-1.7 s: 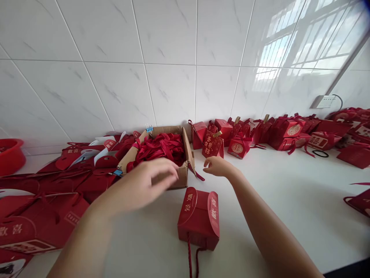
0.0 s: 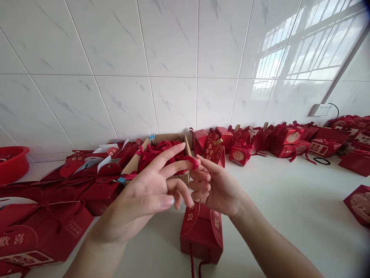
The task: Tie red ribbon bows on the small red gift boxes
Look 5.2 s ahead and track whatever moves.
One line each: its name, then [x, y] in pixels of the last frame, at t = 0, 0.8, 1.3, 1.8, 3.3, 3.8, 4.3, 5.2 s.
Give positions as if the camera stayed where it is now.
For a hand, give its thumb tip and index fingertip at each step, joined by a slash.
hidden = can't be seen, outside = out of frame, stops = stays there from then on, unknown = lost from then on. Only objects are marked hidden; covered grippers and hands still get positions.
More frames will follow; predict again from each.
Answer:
small red gift box with cord handle: [202, 232] [202, 232] [202, 232] [202, 232] [202, 232] [202, 232] [202, 232] [189, 221]
red satin ribbon: [193, 163] [179, 144] [199, 145] [143, 203] hidden hidden outside [247, 274]
left hand: [174, 193]/[183, 145] [103, 148]/[112, 142] unknown
right hand: [197, 156]/[199, 171] [256, 136]/[257, 130] [271, 133]/[268, 127] [264, 131]/[259, 137] unknown

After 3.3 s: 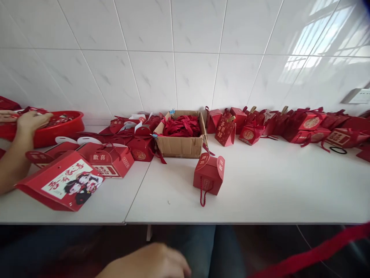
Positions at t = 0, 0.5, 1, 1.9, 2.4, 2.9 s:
small red gift box with cord handle: [209, 173] [209, 173] [209, 173] [198, 169] stops
red satin ribbon: hidden hidden [267, 197] [233, 186] [224, 183] [220, 184]

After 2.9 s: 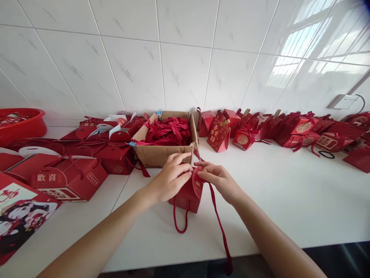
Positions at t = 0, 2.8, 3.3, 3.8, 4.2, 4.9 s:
small red gift box with cord handle: [188, 191] [183, 183] [183, 183] [183, 183] [181, 182] [178, 184]
red satin ribbon: [217, 215] hidden [169, 133] [209, 154] [206, 160] [196, 177]

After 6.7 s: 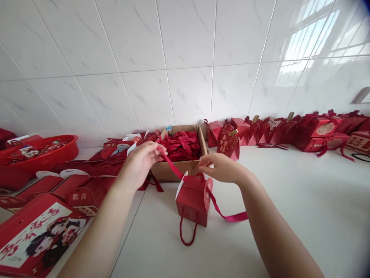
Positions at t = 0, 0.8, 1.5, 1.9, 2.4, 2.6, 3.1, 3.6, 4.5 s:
red satin ribbon: [207, 189] [181, 178] [178, 175] [176, 176] [177, 176] [176, 175] [174, 164] [203, 160] [188, 170]
left hand: [156, 145]/[154, 154] [130, 133]/[136, 130] [149, 141]/[151, 122] [146, 140]/[150, 122] [147, 140]/[147, 122] [152, 141]/[151, 123] [172, 132]/[172, 111] [203, 150]/[209, 119] [192, 135]/[192, 135]
right hand: [203, 170]/[201, 172] [223, 179]/[217, 177] [215, 159]/[207, 160] [212, 162]/[204, 166] [214, 156]/[205, 152] [211, 145]/[205, 141] [209, 139]/[203, 126] [202, 142]/[205, 133] [226, 132]/[226, 119]

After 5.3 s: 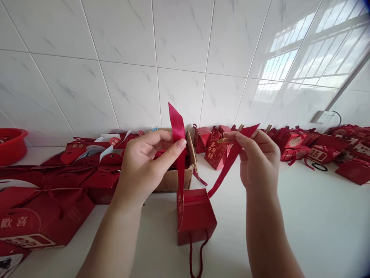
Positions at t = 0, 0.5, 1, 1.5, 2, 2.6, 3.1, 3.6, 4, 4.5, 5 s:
red satin ribbon: [182, 189] [179, 192] [185, 199] [187, 199] [188, 199] [191, 199] [192, 200] [193, 199] stops
left hand: [187, 142]/[187, 145] [183, 135]/[190, 136] [176, 129]/[194, 134] [185, 139]/[179, 133] [179, 140]/[172, 139] [181, 134]/[181, 140] [178, 134]/[177, 134] [179, 134]/[179, 134] [183, 136]/[183, 136] [181, 135]/[182, 136] [184, 137]/[184, 138]
right hand: [238, 136]/[242, 147] [234, 136]/[232, 141] [226, 145]/[226, 136] [230, 145]/[233, 135] [232, 144]/[237, 134] [231, 143]/[235, 132] [233, 144]/[239, 133] [232, 144]/[237, 134] stops

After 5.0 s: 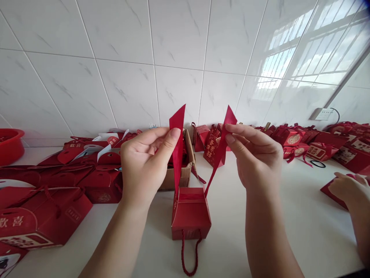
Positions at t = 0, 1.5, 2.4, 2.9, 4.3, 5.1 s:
red satin ribbon: [191, 196] [204, 166] [186, 170] [192, 173] [196, 194] [192, 198]
left hand: [179, 133]/[179, 134] [205, 155]/[187, 158] [183, 157]/[181, 173] [184, 168]/[187, 169] [143, 179]/[142, 178] [146, 195]/[144, 196]
right hand: [229, 139]/[230, 128] [207, 149]/[199, 161] [201, 168]/[196, 177] [201, 163]/[210, 177] [250, 194]/[241, 193] [252, 210]/[249, 214]

